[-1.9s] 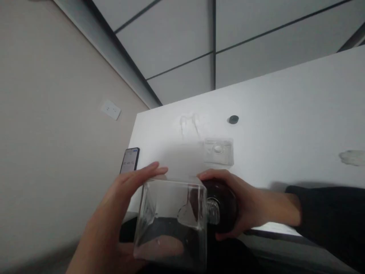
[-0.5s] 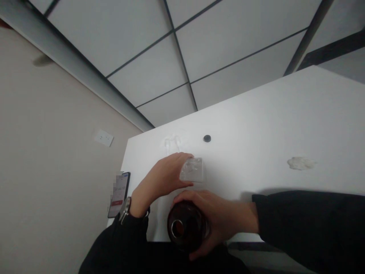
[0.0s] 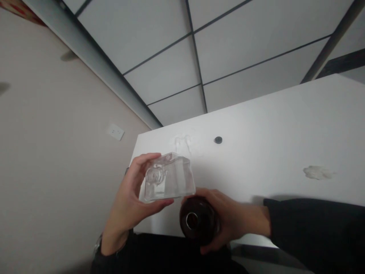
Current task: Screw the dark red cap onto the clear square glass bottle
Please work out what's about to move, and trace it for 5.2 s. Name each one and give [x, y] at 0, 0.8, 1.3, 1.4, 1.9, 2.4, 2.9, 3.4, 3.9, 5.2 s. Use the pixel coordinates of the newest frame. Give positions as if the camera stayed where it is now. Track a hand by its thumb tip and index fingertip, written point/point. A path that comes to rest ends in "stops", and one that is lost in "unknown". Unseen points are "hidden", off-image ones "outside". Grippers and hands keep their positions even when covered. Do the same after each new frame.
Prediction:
clear square glass bottle: [168, 178] [150, 210] [157, 214] [157, 214] [155, 216] [152, 218] [151, 219] [150, 220] hidden [147, 224]
left hand: [175, 195]/[159, 150] [157, 242]/[144, 183] [165, 240]/[155, 187] [165, 238]/[156, 187] [166, 241]/[159, 186] [165, 243]/[162, 195] [167, 250]/[156, 201] [166, 246]/[159, 203] unknown
right hand: [203, 265]/[184, 199] [206, 263]/[187, 197] [208, 263]/[189, 191] stops

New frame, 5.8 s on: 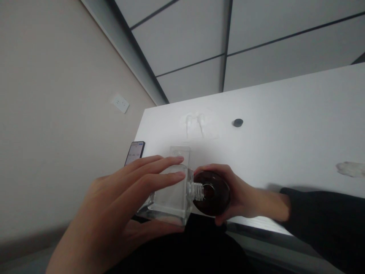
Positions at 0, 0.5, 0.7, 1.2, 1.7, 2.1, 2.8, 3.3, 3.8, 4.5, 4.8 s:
clear square glass bottle: [169, 195] [170, 195] [170, 196] [171, 196] [173, 198] [175, 199] [179, 200] [181, 200] [184, 201] [189, 203] [192, 204]
left hand: [185, 229]/[184, 178] [186, 225]/[189, 176] [187, 225]/[189, 177] [187, 225]/[190, 176] [185, 228]/[187, 179] [181, 223]/[190, 177] [177, 223]/[189, 178] [179, 224]/[195, 180] unknown
right hand: [219, 234]/[203, 169] [219, 235]/[204, 170] [218, 235]/[203, 170] [218, 234]/[201, 170] [219, 235]/[200, 170] [218, 235]/[201, 170] [218, 235]/[204, 170] [217, 233]/[204, 170] [216, 233]/[203, 170] [212, 230]/[203, 169] [212, 231]/[201, 169]

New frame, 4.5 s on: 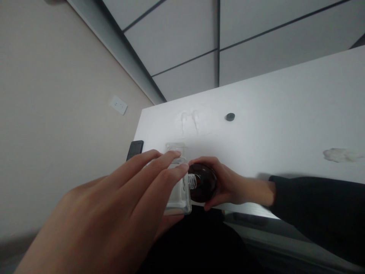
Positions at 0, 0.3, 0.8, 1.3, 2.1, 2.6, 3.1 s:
clear square glass bottle: [175, 190] [176, 191] [181, 190] [184, 189] [182, 182] [183, 178] [186, 181]
left hand: [168, 212]/[182, 175] [171, 211]/[184, 173] [172, 211]/[190, 176] [173, 207]/[195, 174] [185, 214]/[210, 178] [195, 197]/[196, 192] [185, 195]/[183, 182]

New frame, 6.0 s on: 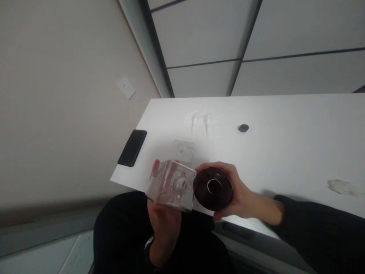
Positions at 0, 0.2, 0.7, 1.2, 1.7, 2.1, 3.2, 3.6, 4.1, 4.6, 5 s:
clear square glass bottle: [171, 186] [170, 180] [176, 178] [186, 183] [197, 188] [204, 191] [224, 198] [228, 199] [234, 198] [237, 197] [242, 198]
left hand: [150, 203]/[159, 161] [160, 208]/[155, 156] [190, 221]/[155, 144] [203, 231]/[169, 138] [209, 235]/[193, 143] [222, 244]/[221, 146] [244, 231]/[282, 160] [254, 228]/[291, 163] [252, 222]/[305, 165] [262, 222]/[310, 171] [269, 229]/[321, 171]
right hand: [214, 227]/[210, 166] [215, 227]/[211, 166] [213, 224]/[205, 167] [213, 224]/[205, 167] [213, 224]/[203, 166] [211, 222]/[204, 166] [211, 220]/[204, 165] [210, 219]/[205, 164] [208, 213]/[207, 164] stops

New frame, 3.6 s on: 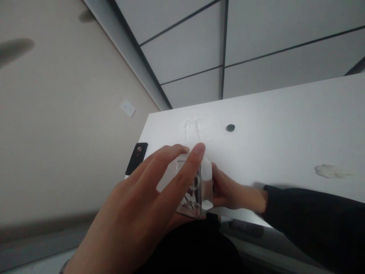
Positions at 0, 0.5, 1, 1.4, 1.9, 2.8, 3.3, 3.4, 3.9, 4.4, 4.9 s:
clear square glass bottle: [187, 185] [190, 184] [193, 183] [195, 183] [193, 181] [148, 170] [176, 139] [178, 138] [198, 152] stops
dark red round bottle: [207, 189] hidden hidden hidden hidden [199, 187] stops
left hand: [202, 202]/[213, 155] [198, 197]/[220, 156] [204, 196]/[225, 158] [207, 199]/[228, 158] [203, 195]/[223, 152] [140, 188]/[140, 159] [170, 152]/[167, 127] [173, 144]/[171, 122] [181, 159]/[179, 140] [161, 148]/[153, 133] [145, 156]/[136, 154]
right hand: [200, 212]/[193, 165] [199, 207]/[194, 165] [199, 211]/[193, 165] [199, 209]/[193, 165] [198, 211]/[192, 167] [219, 215]/[202, 164] [175, 163]/[167, 116] [171, 158]/[165, 121] [200, 159]/[197, 142] [201, 167]/[197, 138] [214, 160]/[201, 134]

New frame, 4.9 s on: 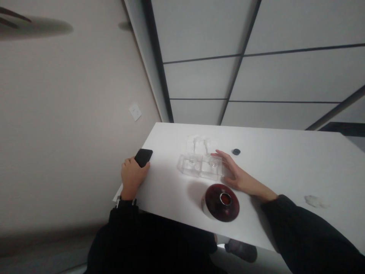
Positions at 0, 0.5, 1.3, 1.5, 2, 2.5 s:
left hand: [147, 163]/[136, 159] [139, 169]/[139, 161] unknown

